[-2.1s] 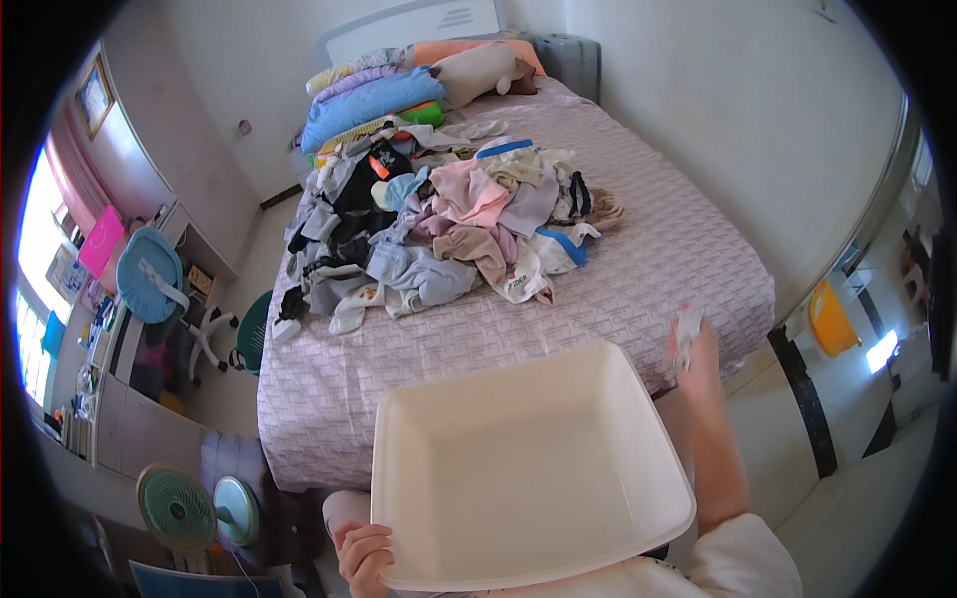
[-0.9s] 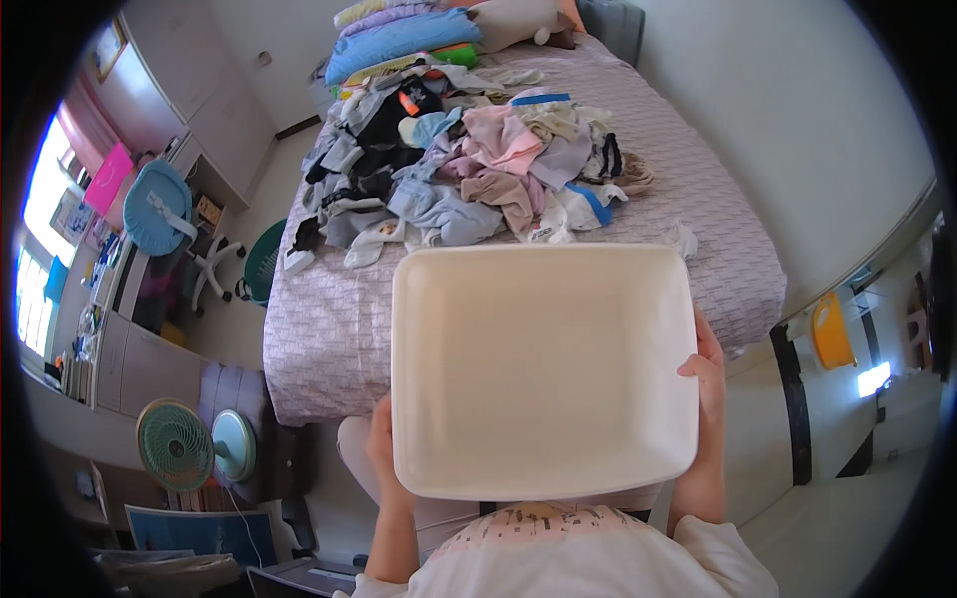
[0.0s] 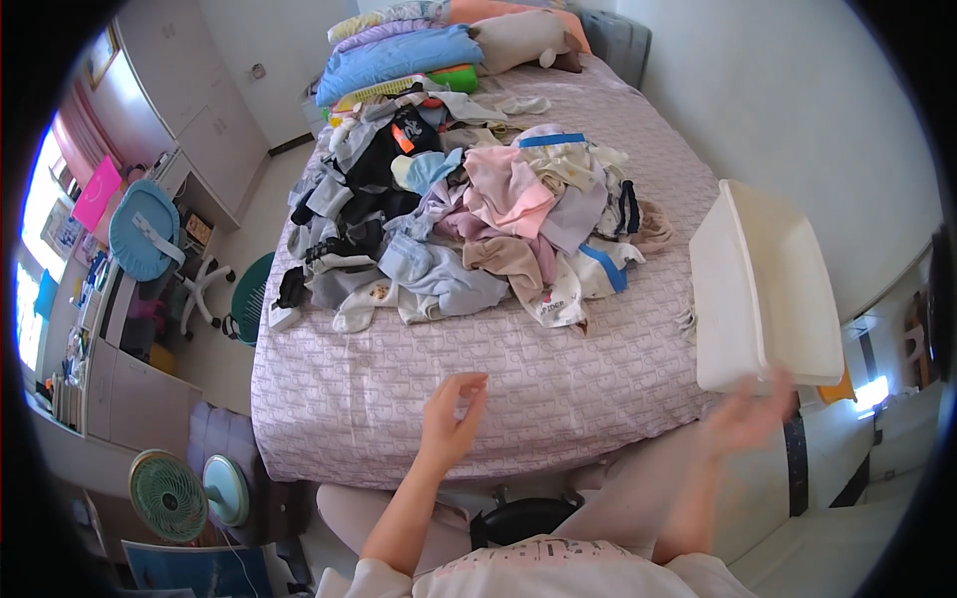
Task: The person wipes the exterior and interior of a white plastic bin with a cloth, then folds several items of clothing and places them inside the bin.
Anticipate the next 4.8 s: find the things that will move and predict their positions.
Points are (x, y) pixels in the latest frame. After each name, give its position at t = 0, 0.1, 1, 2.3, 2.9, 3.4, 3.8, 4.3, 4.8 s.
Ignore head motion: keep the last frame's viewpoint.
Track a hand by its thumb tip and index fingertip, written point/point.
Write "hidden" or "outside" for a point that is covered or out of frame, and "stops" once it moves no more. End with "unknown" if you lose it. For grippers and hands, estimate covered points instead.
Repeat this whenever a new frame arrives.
pink underwear: (507, 188) (507, 188) (504, 363) (466, 399) (482, 408) (513, 396) (510, 394) (495, 390) (473, 385)
left hand: (482, 395)/(481, 380) (478, 379)/(477, 364) (474, 405)/(474, 394) (452, 469)/(428, 433) (438, 469)/(431, 438) (490, 352)/(491, 335) (447, 354)/(444, 332) (439, 334)/(429, 326) (483, 464)/(482, 454)
right hand: (738, 376)/(769, 376) (604, 327)/(608, 303) (592, 378)/(582, 376) (564, 412)/(583, 387) (513, 477)/(505, 463) (581, 420)/(583, 408) (589, 412)/(599, 403) (562, 421)/(578, 412) (527, 430)/(541, 406)

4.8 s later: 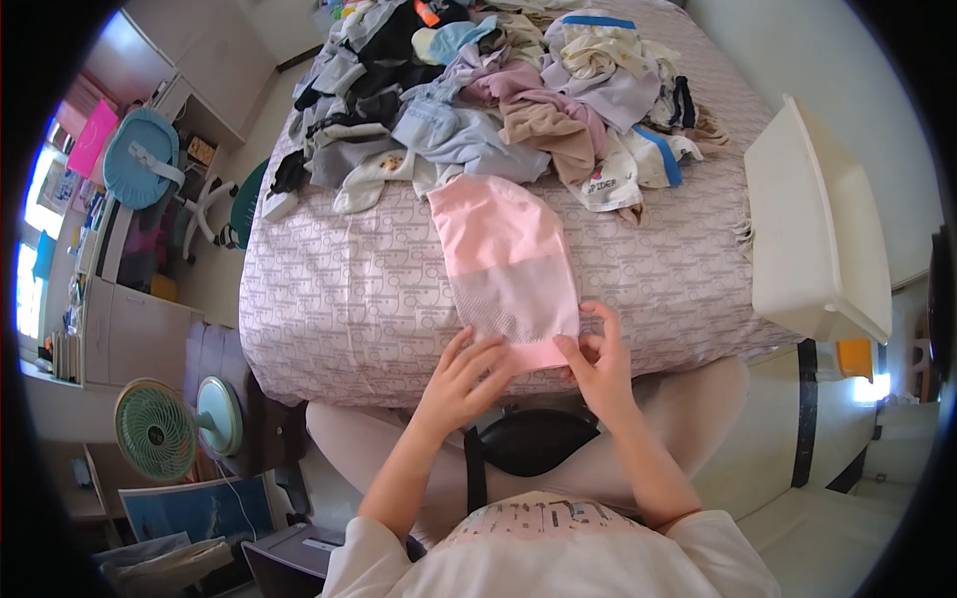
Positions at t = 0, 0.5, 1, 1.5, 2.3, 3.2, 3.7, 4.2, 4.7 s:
pink underwear: (505, 269) (503, 274) (500, 267) (500, 270) (499, 268) (504, 265) (501, 272) (505, 277) (499, 288)
left hand: (505, 378)/(506, 363) (496, 358)/(486, 347) (494, 350)/(497, 330) (493, 341)/(481, 327) (498, 334)/(493, 316) (471, 298)/(452, 285) (481, 322)/(472, 297) (474, 287)/(445, 263) (488, 305)/(463, 239)
right hand: (562, 338)/(580, 309) (556, 359)/(550, 335) (551, 321)/(548, 302) (557, 328)/(554, 314) (537, 331)/(539, 307) (535, 319)/(535, 294) (542, 314)/(542, 287) (542, 305)/(546, 274) (535, 299)/(528, 270)

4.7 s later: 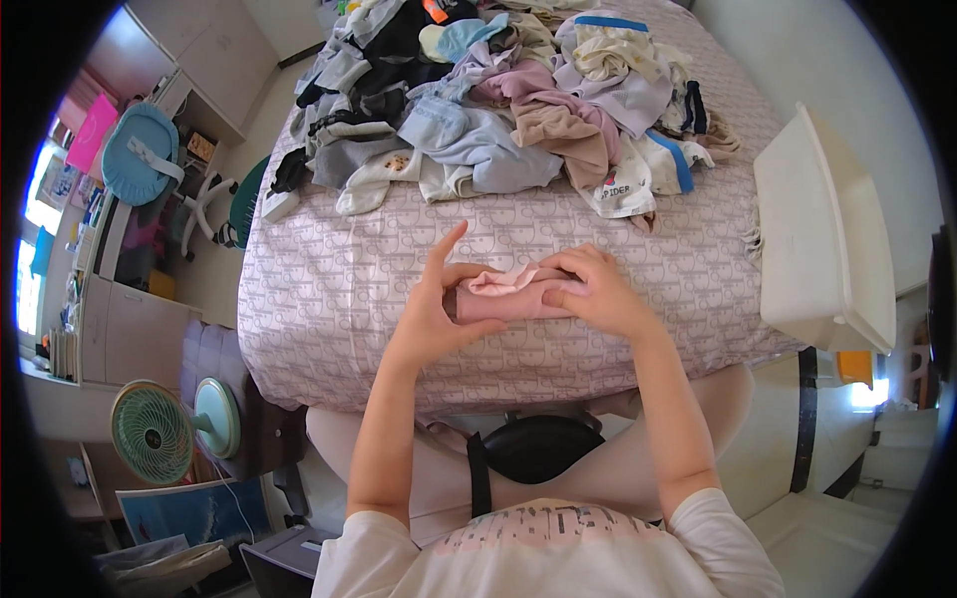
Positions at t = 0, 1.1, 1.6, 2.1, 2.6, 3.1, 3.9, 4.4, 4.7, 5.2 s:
white plastic bin: (824, 239) (846, 252) (825, 280) (827, 283) (815, 237) (788, 240) stops
pink underwear: (513, 295) (858, 293) (722, 335) (782, 334) hidden hidden hidden hidden hidden hidden
tan garment: (561, 139) (561, 139) (561, 139) (561, 139) (561, 139) (582, 143) (514, 243) (328, 215) (345, 245) (345, 245)
light blue boxer shorts: (484, 148) (484, 148) (484, 148) (484, 148) (484, 148) (484, 148) (484, 148) (488, 145) (546, 197) (568, 181)
left hand: (501, 311)/(476, 242) (772, 310)/(790, 295) (725, 341)/(760, 325) (726, 340)/(764, 322) (737, 221)/(761, 206) (584, 152)/(595, 115) (497, 259)/(478, 215) (341, 253)/(311, 252) (464, 261)/(405, 223) (513, 170)/(494, 131)
right hand: (548, 306)/(541, 275) (839, 322)/(842, 300) (718, 355)/(708, 313) (868, 333)/(869, 298) (809, 360)/(821, 348) (715, 322)/(728, 288) (550, 289)/(536, 225) (518, 185)/(536, 155) (605, 159)/(593, 152) (690, 113)/(693, 117)

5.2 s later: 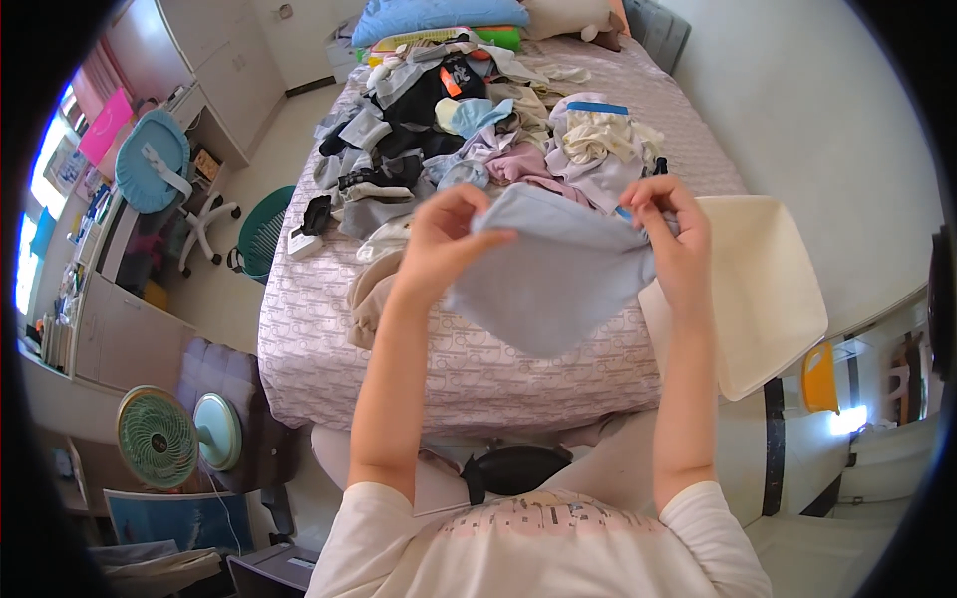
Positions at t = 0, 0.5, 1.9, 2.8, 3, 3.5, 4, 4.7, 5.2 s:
light blue boxer shorts: (550, 269) (506, 321) (523, 360) (503, 322) (494, 385) (514, 371) (516, 232) (500, 318) (498, 321)
left hand: (513, 251)/(502, 220) (457, 384)/(467, 376) (454, 324)/(436, 306) (494, 327)/(494, 309) (478, 355)/(485, 336) (465, 363)/(457, 358) (453, 231)/(457, 194) (482, 384)/(479, 375) (474, 384)/(475, 376)
right hand: (637, 216)/(637, 221) (577, 340)/(586, 312) (599, 303)/(616, 291) (518, 376)/(514, 337) (539, 353)/(541, 297) (554, 370)/(555, 339) (587, 227)/(585, 201) (556, 359)/(558, 350) (557, 369)/(548, 354)

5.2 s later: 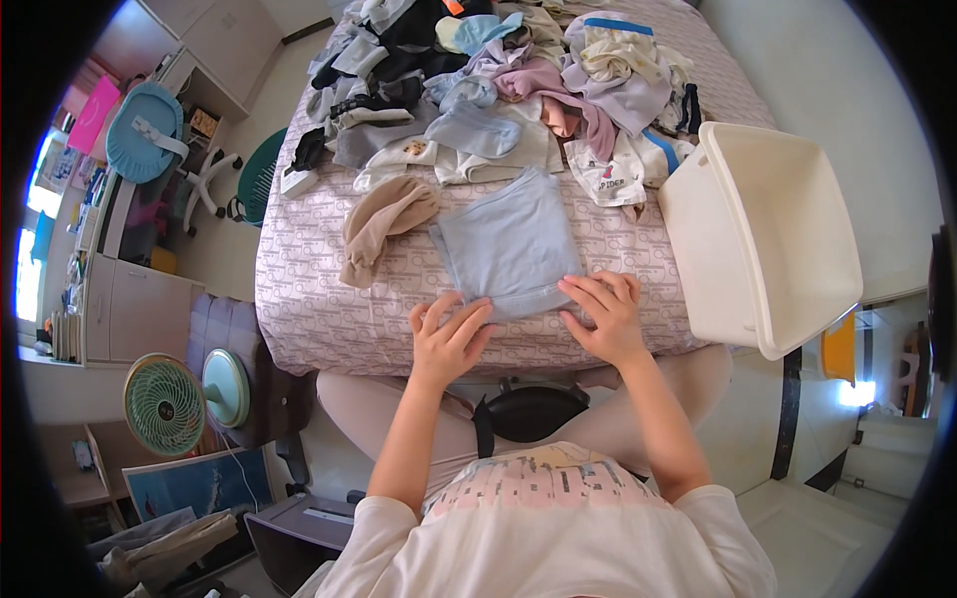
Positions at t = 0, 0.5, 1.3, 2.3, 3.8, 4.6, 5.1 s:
light blue boxer shorts: (508, 250) (509, 240) (513, 244) (516, 254) (813, 232) (676, 252) (704, 249)
left hand: (483, 320)/(484, 312) (480, 288)/(463, 281) (472, 289)/(465, 270) (476, 251)/(464, 240) (757, 173)/(785, 181) (658, 195)/(666, 206) (740, 162)/(759, 177)
right hand: (575, 306)/(566, 288) (568, 280)/(574, 273) (567, 287)/(570, 273) (567, 274)/(566, 258) (809, 288)/(815, 256) (679, 289)/(679, 267) (718, 241)/(727, 242)

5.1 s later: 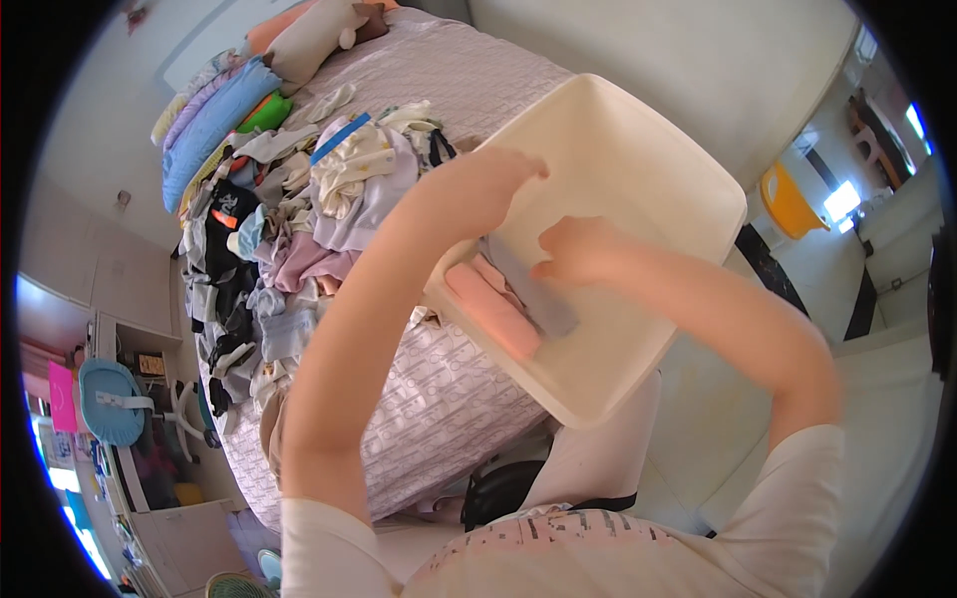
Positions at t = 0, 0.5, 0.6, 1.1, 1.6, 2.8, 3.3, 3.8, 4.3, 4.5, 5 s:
light blue boxer shorts: (531, 292) (554, 301) (543, 307) (518, 298) (531, 299) hidden hidden hidden hidden hidden hidden
lavender underwear: (366, 209) (366, 209) (366, 209) (366, 209) (366, 209) (366, 209) (354, 210) (302, 289) (362, 264) (307, 223) (317, 311)
cream underwear with blue waistband: (350, 164) (350, 164) (350, 164) (350, 164) (350, 164) (350, 164) (350, 164) (300, 228) (278, 266) (266, 280) (266, 280)
pale gray-beige garment: (323, 332) (323, 332) (323, 332) (323, 332) (323, 332) (323, 332) (323, 332) (330, 326) (259, 368) (229, 386) (294, 405)
light blue sock: (289, 332) (289, 332) (289, 332) (289, 332) (289, 332) (289, 332) (303, 357) (285, 348) stops
left hand: (492, 191)/(527, 185) (508, 258)/(525, 252) (501, 259)/(509, 254) (472, 256)/(475, 253) (467, 281)/(474, 274) (344, 386)/(318, 368) (352, 385)/(329, 371) (341, 342)/(308, 331) (232, 399)/(225, 388) (176, 408)/(178, 380) (268, 407)/(278, 387)
right hand: (537, 276)/(556, 260) (544, 297)/(538, 260) (530, 307)/(523, 259) (533, 302)/(492, 239) (541, 300)/(496, 250) (360, 400)/(332, 382) (344, 264)/(324, 237) (298, 323)/(298, 308) (390, 202)/(389, 187) (338, 162)/(305, 133) (339, 378)/(282, 343)

